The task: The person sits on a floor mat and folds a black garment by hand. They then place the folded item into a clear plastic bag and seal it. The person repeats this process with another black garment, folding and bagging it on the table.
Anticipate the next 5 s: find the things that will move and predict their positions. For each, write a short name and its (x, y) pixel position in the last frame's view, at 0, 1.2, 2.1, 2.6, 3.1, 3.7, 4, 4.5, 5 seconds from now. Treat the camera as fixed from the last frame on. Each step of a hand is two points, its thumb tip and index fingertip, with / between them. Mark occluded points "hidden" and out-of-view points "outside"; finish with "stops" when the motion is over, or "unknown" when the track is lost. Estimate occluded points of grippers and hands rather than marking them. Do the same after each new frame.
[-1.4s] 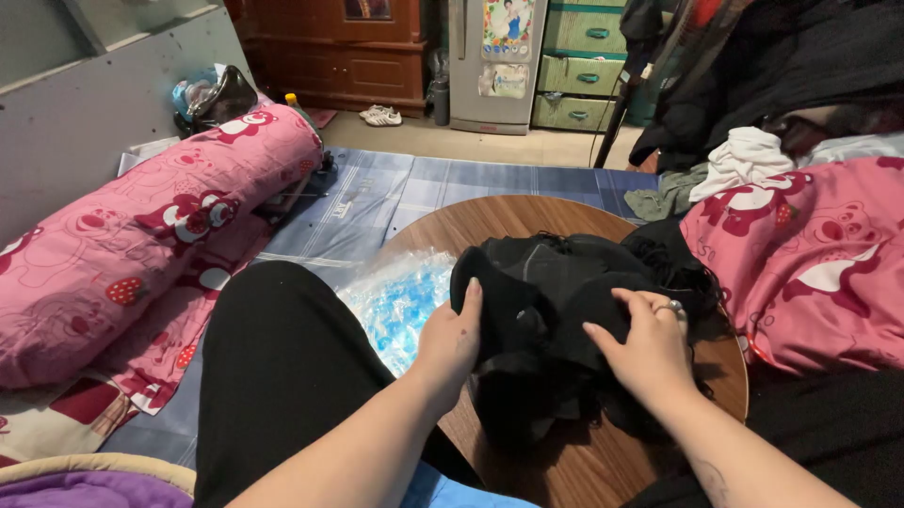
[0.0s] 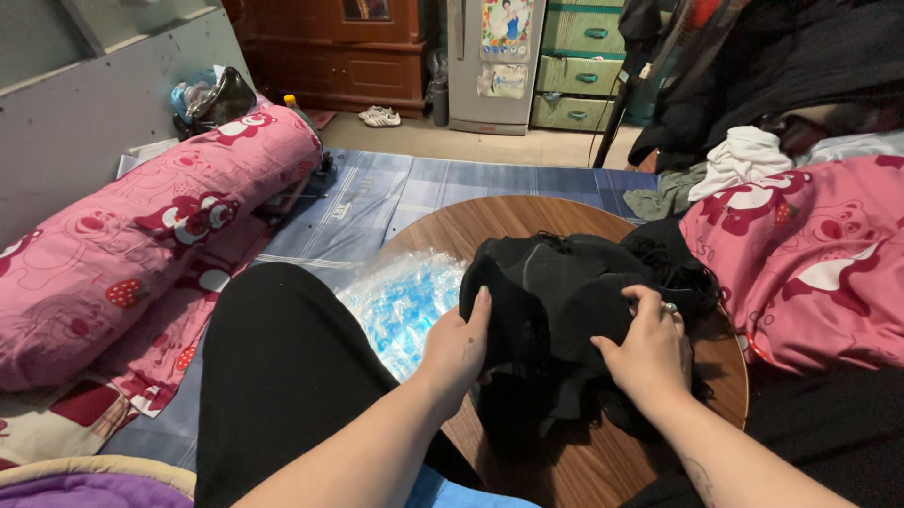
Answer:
stack of black fabric pads: (499, 317) (499, 323) (531, 345) (527, 340) (534, 336) stops
black fabric pad: (600, 319) (581, 300) (545, 338) hidden hidden hidden hidden hidden hidden
left hand: (482, 283)/(493, 329) (492, 294)/(500, 330) (512, 281)/(556, 348) (509, 352)/(513, 329) (527, 351)/(533, 316) (527, 350)/(531, 310) (528, 349)/(535, 316) (531, 349)/(531, 301) (531, 352)/(529, 306)
right hand: (598, 341)/(629, 295) (599, 284)/(607, 281) (550, 325)/(552, 292) (537, 313)/(542, 304) (530, 314)/(524, 324) (532, 316)/(525, 305) (531, 315)/(523, 310) (510, 311)/(541, 295) (510, 312)/(541, 297)

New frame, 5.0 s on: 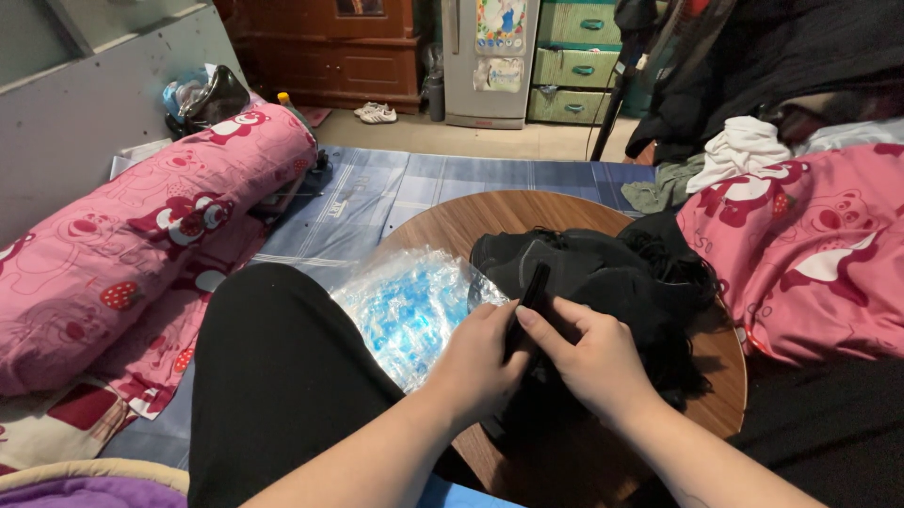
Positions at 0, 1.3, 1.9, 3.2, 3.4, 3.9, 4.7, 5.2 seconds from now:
stack of black fabric pads: (528, 334) (534, 345) (518, 335) (496, 316) (496, 316) (508, 340) (527, 338) (527, 339)
black fabric pad: hidden (617, 299) (617, 299) (594, 315) (594, 299) (544, 319) (534, 338) hidden
left hand: (526, 349)/(523, 303) (543, 330)/(548, 342) (509, 296)/(519, 331) (473, 283)/(493, 310) (474, 285)/(501, 318) (501, 293)/(523, 334) (476, 281)/(542, 319) (530, 317)/(530, 340)
right hand: (503, 310)/(534, 294) (549, 304)/(554, 253) (539, 351)/(546, 285) (603, 310)/(621, 302) (619, 285)/(624, 281) (567, 299)/(567, 281) (549, 315)/(546, 295) (557, 305)/(555, 288)

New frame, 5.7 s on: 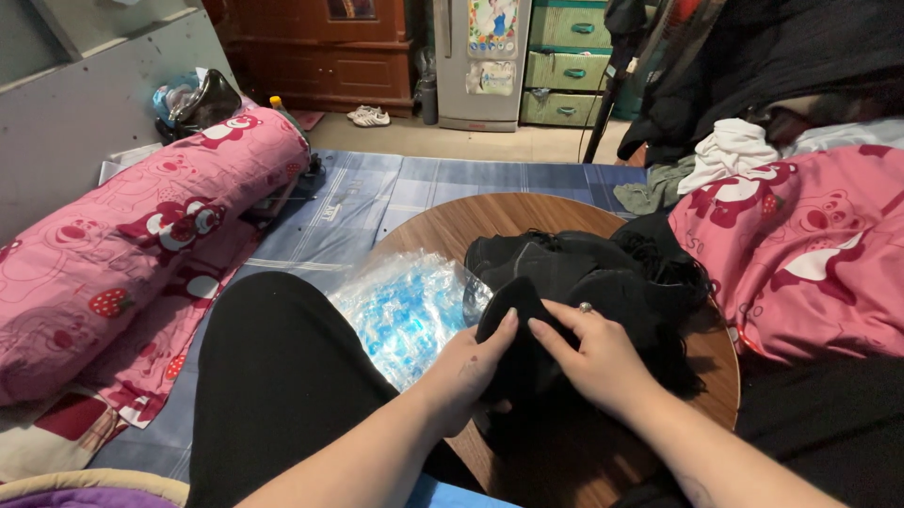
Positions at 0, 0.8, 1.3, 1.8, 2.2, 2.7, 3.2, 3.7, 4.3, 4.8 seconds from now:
stack of black fabric pads: (520, 343) (494, 313) (486, 309) (491, 314) (492, 316) (492, 323) (525, 344) (528, 341) (530, 352) (531, 357)
black fabric pad: (607, 296) (607, 296) (607, 296) (589, 316) (589, 319) (596, 303) (540, 331) hidden hidden hidden
left hand: (518, 308)/(523, 340) (466, 284)/(484, 306) (467, 283)/(475, 317) (472, 290)/(482, 309) (475, 291)/(486, 316) (476, 293)/(490, 315) (494, 289)/(535, 329) (520, 311)/(527, 338) (540, 347)/(519, 372) (540, 332)/(517, 368)
right hand: (536, 327)/(531, 303) (549, 333)/(553, 310) (594, 330)/(621, 292) (595, 337)/(631, 291) (593, 338)/(622, 312) (612, 280)/(614, 277) (540, 324)/(540, 320) (542, 316)/(555, 278) (533, 316)/(532, 263) (541, 317)/(526, 282)

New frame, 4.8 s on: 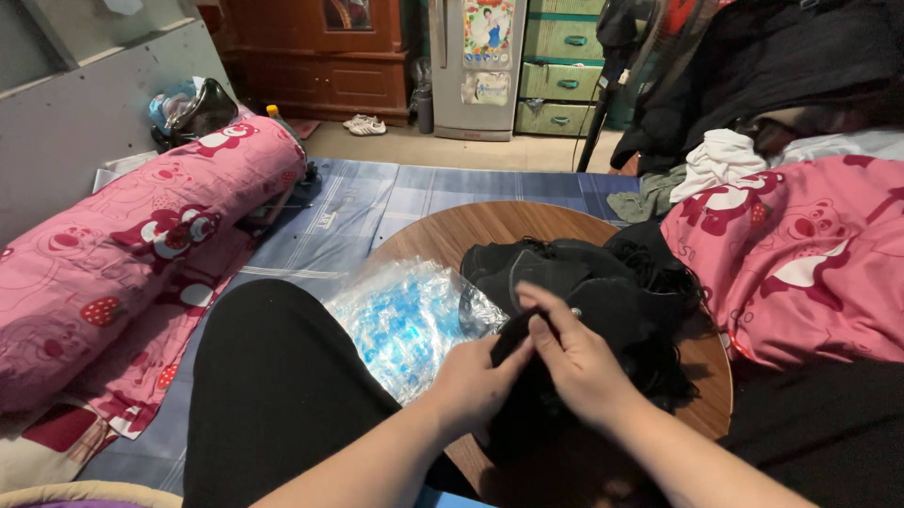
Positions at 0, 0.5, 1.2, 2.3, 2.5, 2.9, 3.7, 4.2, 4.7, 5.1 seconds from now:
stack of black fabric pads: (525, 363) (507, 324) (547, 365) (560, 365) (559, 367) (568, 354) (586, 339) (584, 326) (554, 347) (528, 363)
clear plastic bag: hidden hidden hidden (414, 312) (410, 311) (482, 292) (528, 297) (532, 298) (504, 277) (419, 256)
left hand: (535, 338)/(512, 374) (493, 296)/(497, 336) (508, 319)/(502, 364) (428, 389)/(433, 390) (426, 388)/(431, 386) (465, 358)/(473, 349) (491, 362)/(518, 357) (528, 327)/(535, 376) (442, 295)/(461, 293) (429, 265)/(443, 273)
right hand: (536, 323)/(521, 288) (555, 354)/(552, 338) (538, 331)/(537, 333) (551, 337)/(543, 335) (549, 337)/(543, 337) (568, 312)/(550, 329) (595, 296)/(590, 294) (616, 280)/(590, 291) (569, 302)/(557, 300) (528, 353)/(524, 316)

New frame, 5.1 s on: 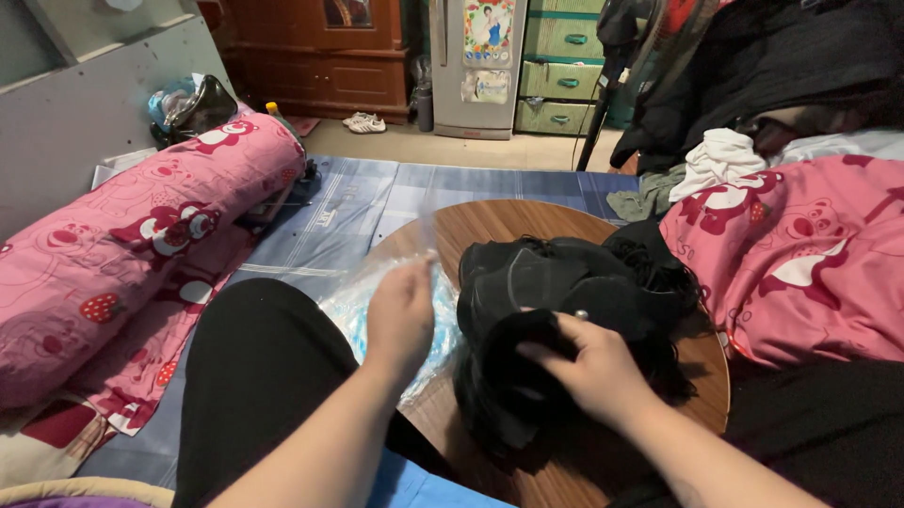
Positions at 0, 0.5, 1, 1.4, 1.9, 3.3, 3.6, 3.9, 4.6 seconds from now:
stack of black fabric pads: (525, 361) (525, 369) (536, 364) (546, 370) (555, 371) (533, 336) (534, 333) (556, 346) (552, 342)
clear plastic bag: (417, 254) (518, 288) (511, 299) (524, 295) (514, 288) (538, 326) (545, 325) (563, 341) (560, 338)
left hand: (427, 264)/(441, 271) (500, 322)/(511, 311) (497, 318)/(509, 299) (514, 328)/(533, 303) (527, 343)/(545, 318) (610, 391)/(613, 389) (619, 416)/(626, 387) (490, 306)/(484, 339) (490, 304)/(493, 331)
right hand: (526, 351)/(522, 315) (518, 377)/(522, 361) (526, 345)/(518, 334) (534, 335)/(522, 348) (560, 313)/(543, 335) (550, 336)/(544, 320) (552, 330)/(548, 320) (549, 329)/(546, 315) (576, 298)/(548, 321)

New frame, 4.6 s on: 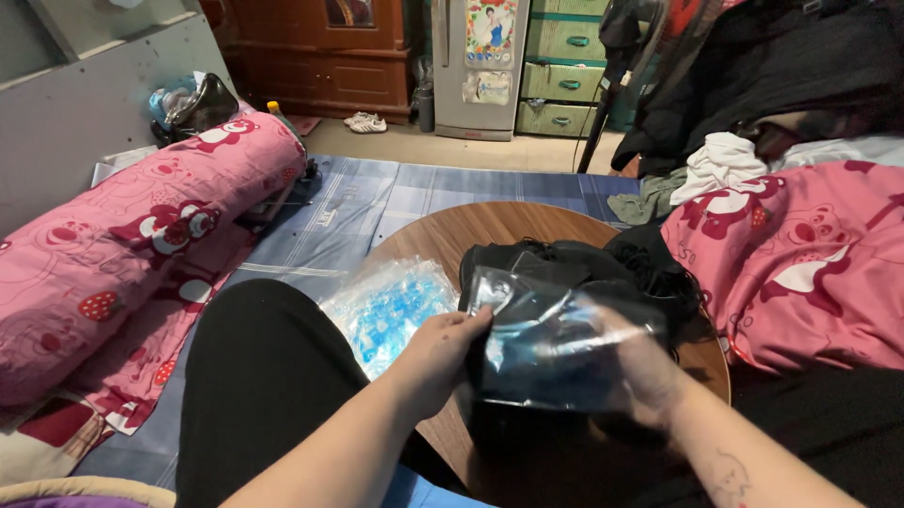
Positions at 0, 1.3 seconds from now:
stack of black fabric pads: (554, 346) (533, 352)
clear plastic bag: (562, 341) (533, 342)
left hand: (492, 307)/(495, 333) (519, 330)/(515, 330)

